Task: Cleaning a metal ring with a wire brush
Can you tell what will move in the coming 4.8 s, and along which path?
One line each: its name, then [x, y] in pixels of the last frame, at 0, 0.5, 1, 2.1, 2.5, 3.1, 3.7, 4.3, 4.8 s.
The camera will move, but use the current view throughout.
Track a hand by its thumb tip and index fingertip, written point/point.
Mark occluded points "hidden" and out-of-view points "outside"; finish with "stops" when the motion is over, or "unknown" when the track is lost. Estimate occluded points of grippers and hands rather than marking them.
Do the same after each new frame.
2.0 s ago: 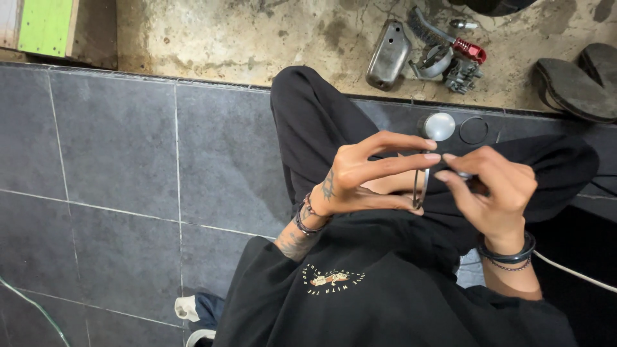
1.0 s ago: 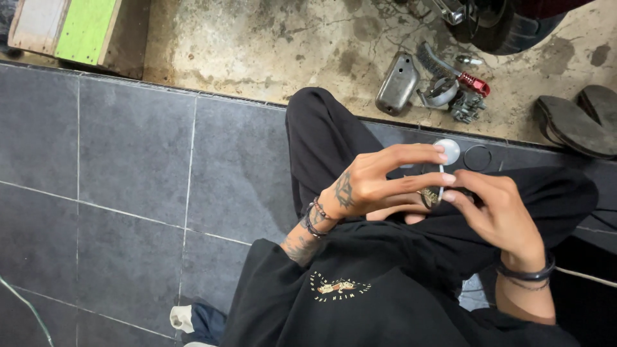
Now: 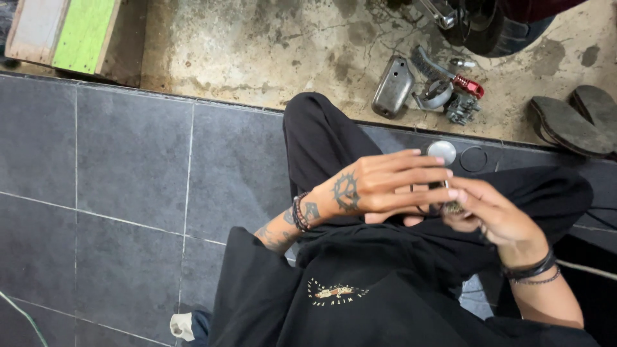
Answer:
thin silver metal ring: [432, 193] [421, 185] [426, 176] [435, 179] [447, 186] [447, 142] [475, 148] [449, 136] [452, 143]
black-handled wire brush: [453, 205] [500, 189] [434, 161] [451, 164] [460, 170] [468, 181] [611, 174] hidden hidden
left hand: [421, 206]/[452, 195] [415, 207]/[431, 159] [429, 198]/[434, 149] [432, 208]/[428, 111] [447, 219]/[457, 153] [458, 176]/[450, 116] [480, 159]/[485, 134] [447, 150]/[460, 125] [455, 155]/[457, 133]
right hand: [454, 196]/[428, 189] [507, 193]/[488, 198] [446, 165]/[456, 166] [456, 169]/[465, 167] [465, 175]/[472, 170] [477, 190]/[481, 187] [587, 174]/[582, 167] [445, 148]/[458, 135] [454, 136]/[459, 130]

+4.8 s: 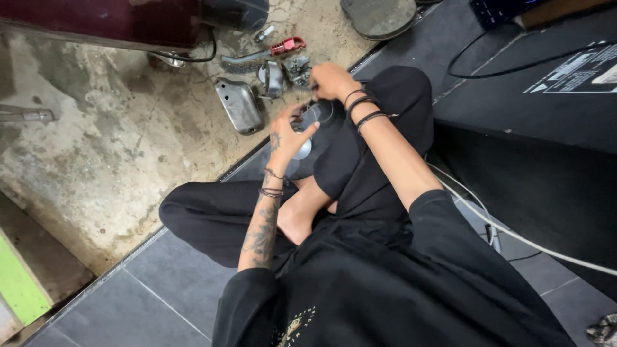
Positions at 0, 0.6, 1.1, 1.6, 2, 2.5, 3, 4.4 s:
thin silver metal ring: [308, 117] [324, 42] [293, 184] [251, 256] [258, 267] [320, 271] [314, 252] [317, 247]
black-handled wire brush: hidden [361, 38] [316, 138] [315, 187] [276, 295] [332, 315] [351, 344] [356, 289]
left hand: [319, 124]/[305, 104] [333, 130]/[334, 102] [310, 235]/[288, 155] [275, 291]/[238, 226] [276, 300]/[247, 238] [326, 318]/[323, 228] [340, 282]/[327, 215] [350, 268]/[336, 218]
right hand: [314, 98]/[314, 89] [338, 37]/[348, 41] [309, 165]/[308, 164] [321, 185]/[319, 176] [282, 324]/[285, 257] outside/[346, 278] outside/[354, 309] [343, 315]/[363, 265]

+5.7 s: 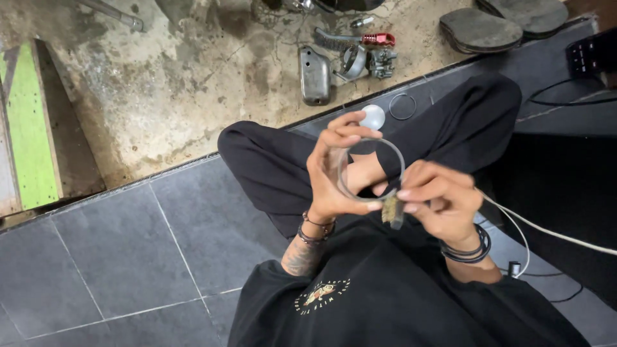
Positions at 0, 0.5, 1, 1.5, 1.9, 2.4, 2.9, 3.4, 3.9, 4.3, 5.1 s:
thin silver metal ring: [372, 170] [374, 200] [358, 212] [324, 205] [266, 208] [276, 206] [372, 195] [404, 193] [367, 193] [296, 173] [227, 175]
black-handled wire brush: [393, 209] [413, 200] [424, 187] [348, 185] [297, 185] [316, 184] [398, 184] [449, 184] [405, 201] [463, 64] [348, 150]
left hand: [384, 218]/[359, 151] [395, 224]/[354, 191] [373, 233]/[350, 202] [344, 217]/[326, 187] [289, 219]/[251, 184] [300, 222]/[265, 178] [394, 240]/[368, 158] [430, 222]/[406, 149] [393, 225]/[362, 151] [325, 210]/[286, 136] [250, 203]/[210, 145]
right hand: [407, 197]/[412, 196] [421, 196]/[429, 188] [432, 181]/[440, 173] [348, 191]/[369, 177] [293, 190]/[317, 179] [315, 191]/[340, 174] [401, 195]/[426, 173] [462, 188]/[449, 172] [417, 199]/[425, 176] [443, 86]/[458, 75] [355, 153]/[358, 151]

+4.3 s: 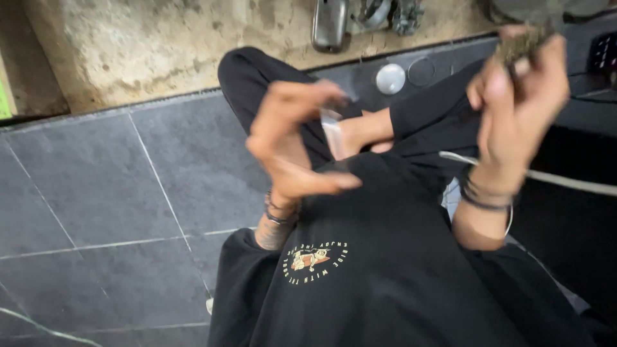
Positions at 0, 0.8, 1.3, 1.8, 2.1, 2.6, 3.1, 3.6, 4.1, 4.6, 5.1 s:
thin silver metal ring: [335, 143] [251, 131] [252, 130] [256, 130] [253, 132] [266, 134] [306, 127] [340, 114] [411, 141] [414, 152] [407, 165]
black-handled wire brush: [519, 48] [351, 111] [350, 113] [357, 105] [359, 89] [409, 29] [431, 24] [449, 12] [436, 150] [441, 166] [435, 151]
left hand: [361, 185]/[329, 100] [277, 165]/[230, 93] [278, 165]/[232, 93] [281, 166]/[236, 91] [279, 169]/[234, 92] [287, 169]/[248, 95] [323, 162]/[294, 87] [357, 145]/[331, 81] [424, 176]/[415, 101] [423, 189]/[420, 119] [416, 197]/[414, 125]
right hand: [493, 69]/[507, 58] [358, 115]/[361, 114] [351, 123]/[358, 119] [361, 114]/[372, 117] [363, 99]/[368, 98] [395, 29]/[404, 35] [418, 23]/[410, 32] [454, 28]/[450, 17] [442, 168]/[454, 119] [441, 190]/[464, 138] [439, 178]/[462, 129]

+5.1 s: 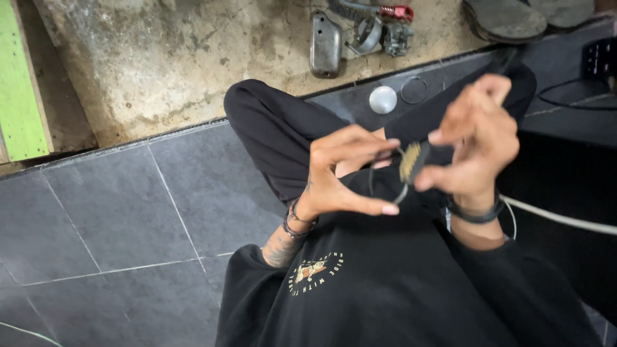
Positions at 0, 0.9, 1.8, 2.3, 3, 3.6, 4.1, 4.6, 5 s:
thin silver metal ring: [389, 176] [355, 152] [362, 138] [376, 135] [366, 138] [385, 145] [362, 132] [373, 140] [363, 136]
black-handled wire brush: [415, 162] [409, 128] [403, 136] [406, 146] [392, 149] [424, 135] [387, 151] [412, 132] [398, 141]
left hand: [399, 206]/[392, 139] [328, 127]/[376, 130] [341, 114]/[367, 111] [355, 107]/[388, 108] [343, 110]/[374, 110] [363, 114]/[390, 116] [336, 106]/[370, 104] [345, 108]/[373, 111] [337, 106]/[370, 105]
right hand: [418, 187]/[440, 140] [416, 136]/[419, 122] [399, 146]/[401, 145] [402, 157]/[416, 143] [394, 157]/[403, 152] [411, 149]/[421, 141] [384, 159]/[401, 151] [401, 149]/[413, 137] [386, 154]/[403, 144]

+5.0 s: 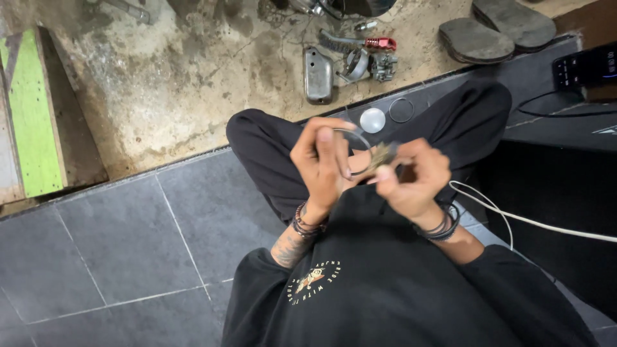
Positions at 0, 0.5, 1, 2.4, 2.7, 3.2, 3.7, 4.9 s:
thin silver metal ring: [348, 152] [340, 149] [346, 158] [350, 163] [336, 154] [326, 147] [348, 112] hidden
black-handled wire brush: [383, 156] [370, 167] [385, 158] [378, 150] [370, 158] [353, 172] [442, 47] hidden
left hand: [322, 126]/[352, 125] [314, 126]/[345, 124] [316, 134]/[346, 131] [343, 135]/[359, 144] [318, 129]/[345, 137] [301, 123]/[333, 121] [327, 111]/[346, 103] [323, 118]/[344, 122]
right hand: [373, 168]/[388, 159] [363, 176]/[378, 165] [372, 176]/[389, 158] [383, 154]/[382, 143] [373, 160]/[373, 151] [355, 176]/[360, 164] [434, 67]/[446, 50] [346, 137]/[344, 110]

